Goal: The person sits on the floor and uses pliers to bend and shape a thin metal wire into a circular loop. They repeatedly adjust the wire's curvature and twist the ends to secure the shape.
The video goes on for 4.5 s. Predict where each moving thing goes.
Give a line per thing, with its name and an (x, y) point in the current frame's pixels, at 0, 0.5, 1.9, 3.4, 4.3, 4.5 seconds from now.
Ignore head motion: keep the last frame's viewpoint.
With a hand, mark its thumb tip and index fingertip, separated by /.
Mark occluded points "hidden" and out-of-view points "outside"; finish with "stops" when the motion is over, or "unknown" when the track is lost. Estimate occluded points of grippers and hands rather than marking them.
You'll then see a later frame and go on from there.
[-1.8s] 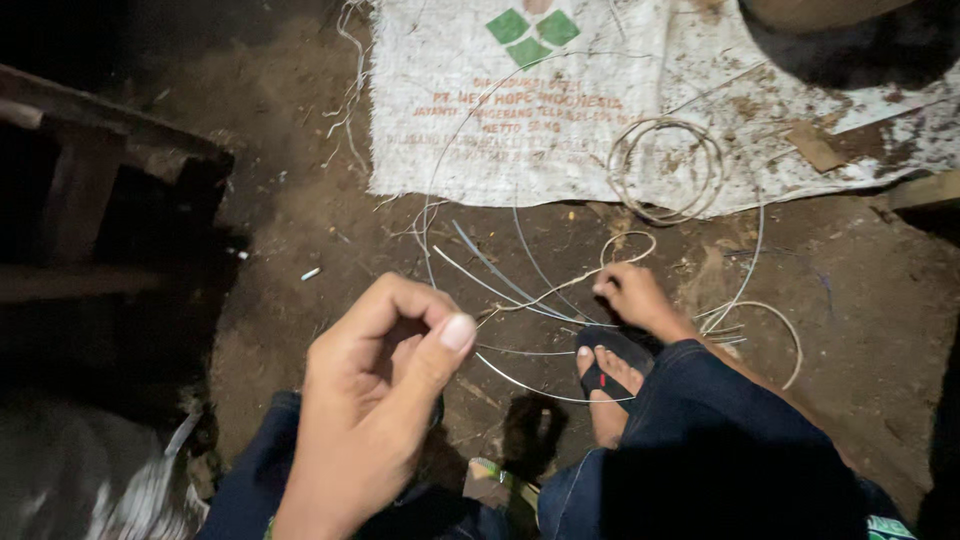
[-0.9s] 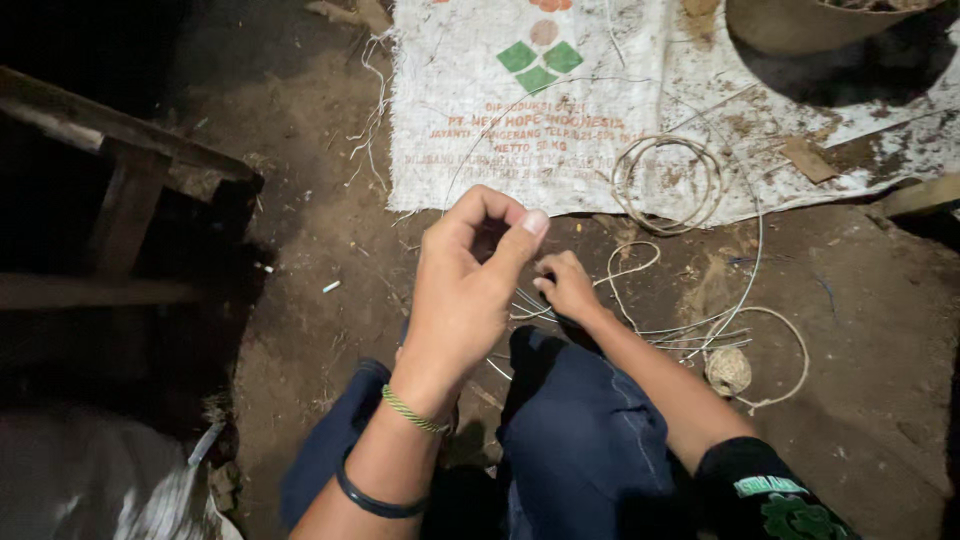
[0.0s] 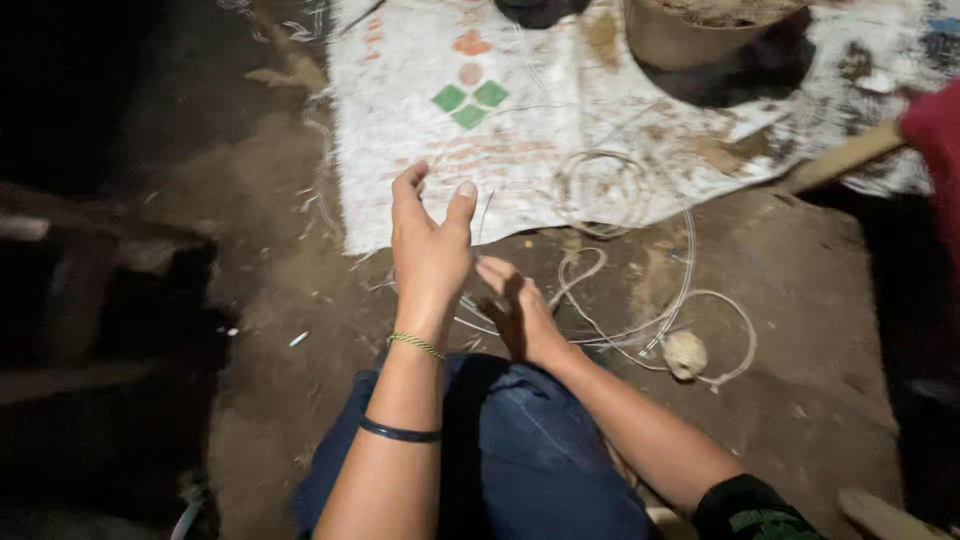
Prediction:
grey metal pliers: hidden outside hidden (366, 420) (369, 455) (378, 466)
thin curved metal wire: hidden (528, 338) (484, 464) (454, 468) (471, 482) (474, 483)
left hand: (464, 181)/(421, 159) (492, 149)/(533, 184) (416, 330)/(424, 322) (391, 359)/(395, 358) (423, 380)/(412, 374) (427, 409)/(415, 360)
right hand: (510, 282)/(482, 265) (659, 360)/(648, 345) unknown

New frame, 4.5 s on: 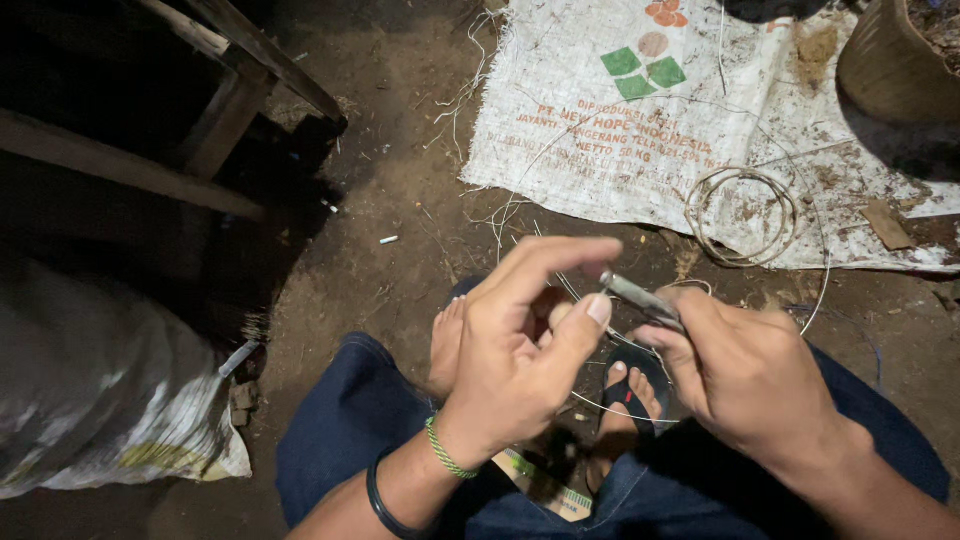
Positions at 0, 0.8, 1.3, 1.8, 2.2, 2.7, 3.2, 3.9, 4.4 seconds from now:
grey metal pliers: (648, 303) (652, 366) (632, 281) (660, 271) (666, 283) (670, 292) (669, 301) stops
thin curved metal wire: (588, 402) (581, 390) (582, 292) (443, 377) (447, 384) (438, 389) (430, 400) (423, 405) (421, 402)
left hand: (595, 309)/(603, 260) (605, 358)/(610, 329) (582, 297)/(584, 293) (610, 310)/(603, 295) (625, 332)/(618, 320) (625, 343)/(618, 340) (633, 347)/(623, 351) (628, 346)/(620, 349) (624, 342)/(618, 342)
right hand: (642, 335)/(666, 318) (658, 399)/(654, 420) (629, 323)/(613, 297) (690, 281)/(670, 196) (651, 285)/(665, 211) (641, 300)/(663, 244) (632, 301)/(653, 261) (634, 313)/(646, 280) (642, 315)/(643, 287)

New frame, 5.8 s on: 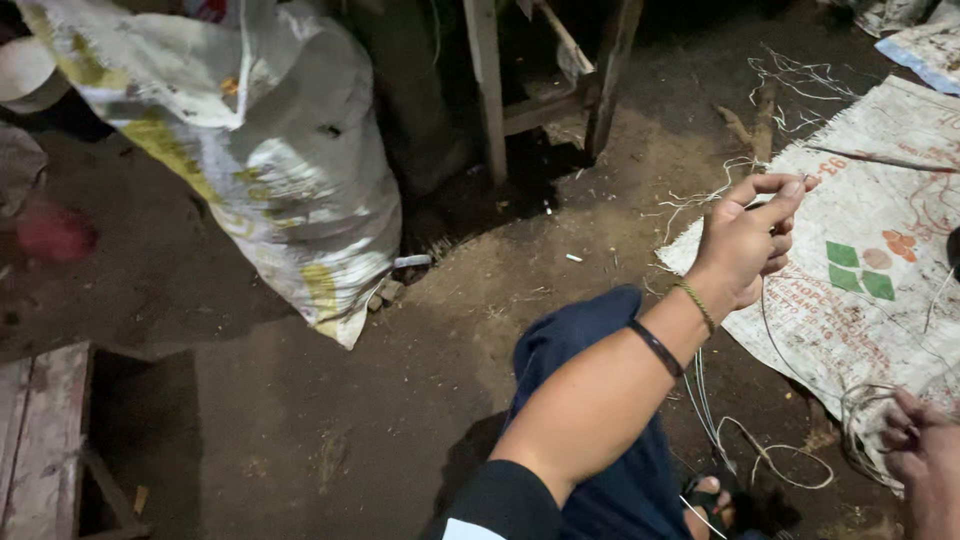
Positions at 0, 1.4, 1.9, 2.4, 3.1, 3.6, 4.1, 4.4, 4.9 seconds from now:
thin curved metal wire: (768, 330) hidden (750, 378) (811, 395) (925, 428) (899, 423) (833, 428) (774, 378) (760, 445)
left hand: (796, 189)/(801, 188) (681, 198)/(687, 172) (693, 197)/(702, 171) (687, 132)/(615, 83) (944, 424)/(929, 411) (913, 357)/(897, 355) (846, 226)/(848, 232) (694, 135)/(714, 144) (630, 122)/(639, 131)

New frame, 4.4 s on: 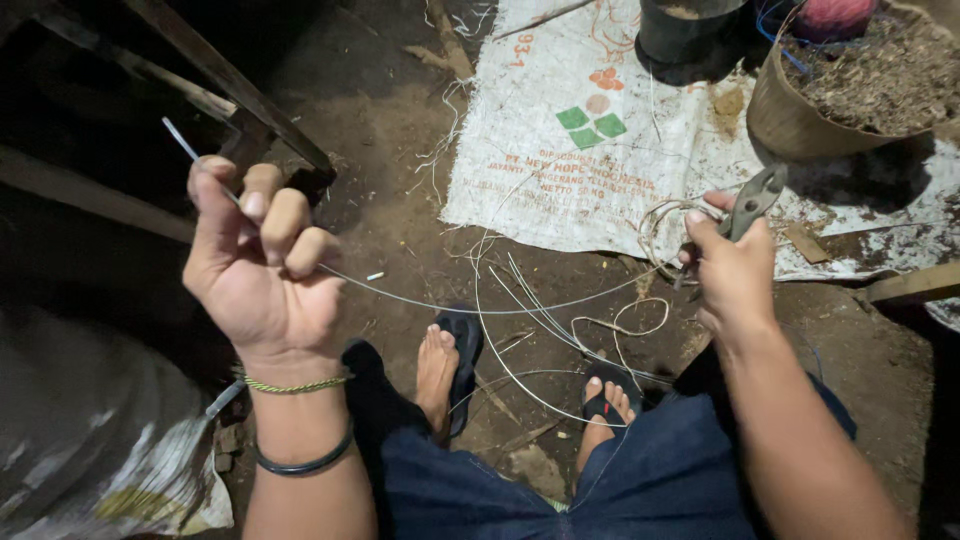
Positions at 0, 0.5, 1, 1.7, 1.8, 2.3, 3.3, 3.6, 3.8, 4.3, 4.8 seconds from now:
grey metal pliers: (741, 216) (695, 238) (721, 245) (581, 272) (580, 266) (627, 270) (696, 292) (735, 302) (778, 317) (761, 320) (746, 329)
thin curved metal wire: (487, 312) (517, 370) (523, 281) (650, 386) (639, 351) (562, 239) (648, 273) (687, 287) (722, 296) (630, 270) (616, 276)
left hand: (201, 185)/(223, 183) (170, 189)/(187, 192) (241, 178)/(221, 176) (648, 387)/(664, 368) (633, 337)/(650, 318) (555, 247)/(578, 255) (648, 281)/(654, 288) (694, 290)/(700, 303) (727, 304)/(729, 321) (625, 283)/(642, 289) (614, 297)/(622, 299)
right hand: (688, 220)/(705, 203) (717, 199)/(662, 203) (744, 212)/(718, 248) (610, 311)/(588, 287) (615, 288)/(578, 285) (615, 293)/(610, 276) (713, 341)/(706, 268) (777, 380)/(760, 295) (792, 378)/(812, 347) (758, 360)/(776, 361) (737, 369)/(740, 346)

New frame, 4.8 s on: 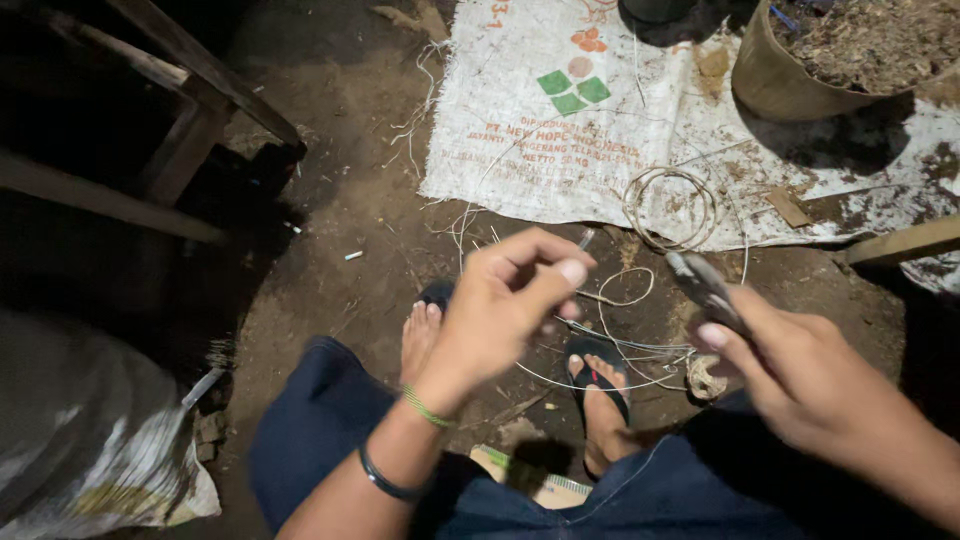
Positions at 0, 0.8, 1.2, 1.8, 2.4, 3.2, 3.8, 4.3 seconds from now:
grey metal pliers: (711, 297) (690, 312) (704, 335) (704, 351) (701, 378) (694, 342) (710, 364) (722, 381)
thin curved metal wire: (581, 247) (447, 413) (443, 424) (431, 423) (439, 409) (449, 382) (446, 419) (468, 396)
left hand: (578, 269)/(587, 271) (668, 343)/(669, 347) (677, 365)/(676, 375) (668, 380)/(663, 393) (655, 398)/(650, 413) (649, 364)/(643, 378) (665, 380)/(661, 380) (684, 408)/(674, 408)
right hand: (702, 336)/(705, 314) (701, 336)/(681, 272) (697, 345)/(688, 308) (686, 362)/(688, 338) (691, 405)/(686, 383) (677, 360)/(677, 326) (688, 375)/(689, 351) (698, 387)/(693, 370)

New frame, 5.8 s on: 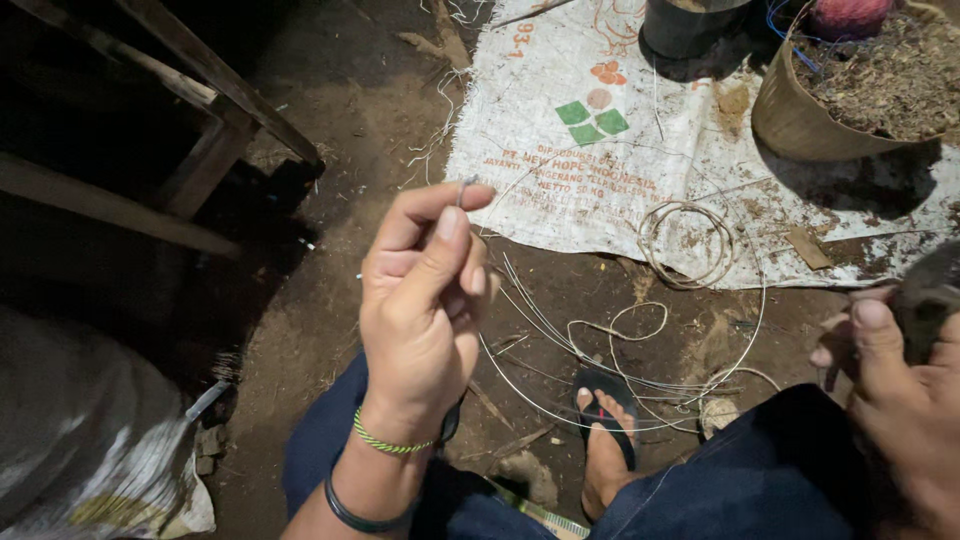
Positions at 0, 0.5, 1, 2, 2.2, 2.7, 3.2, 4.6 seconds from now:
grey metal pliers: (922, 307) (952, 315) (838, 255) (704, 283) (698, 284) (690, 237) (619, 262) (640, 280)
thin curved metal wire: (518, 368) (547, 337) (553, 327) (522, 405) (531, 422) (505, 391) (575, 315) (594, 273)
left hand: (445, 213)/(466, 193) (271, 182)/(288, 168) (318, 181)/(333, 170) (441, 210)/(455, 203) (458, 217)/(474, 211) (392, 162)/(295, 94) (574, 249)/(575, 249) (596, 278)/(595, 270)
right hand: (872, 306)/(865, 312) (934, 292)/(900, 303) (812, 244)/(805, 241) (667, 297)/(658, 294) (657, 297)/(648, 289) (639, 257)/(640, 255) (593, 293)/(585, 274) (646, 308)/(650, 275)

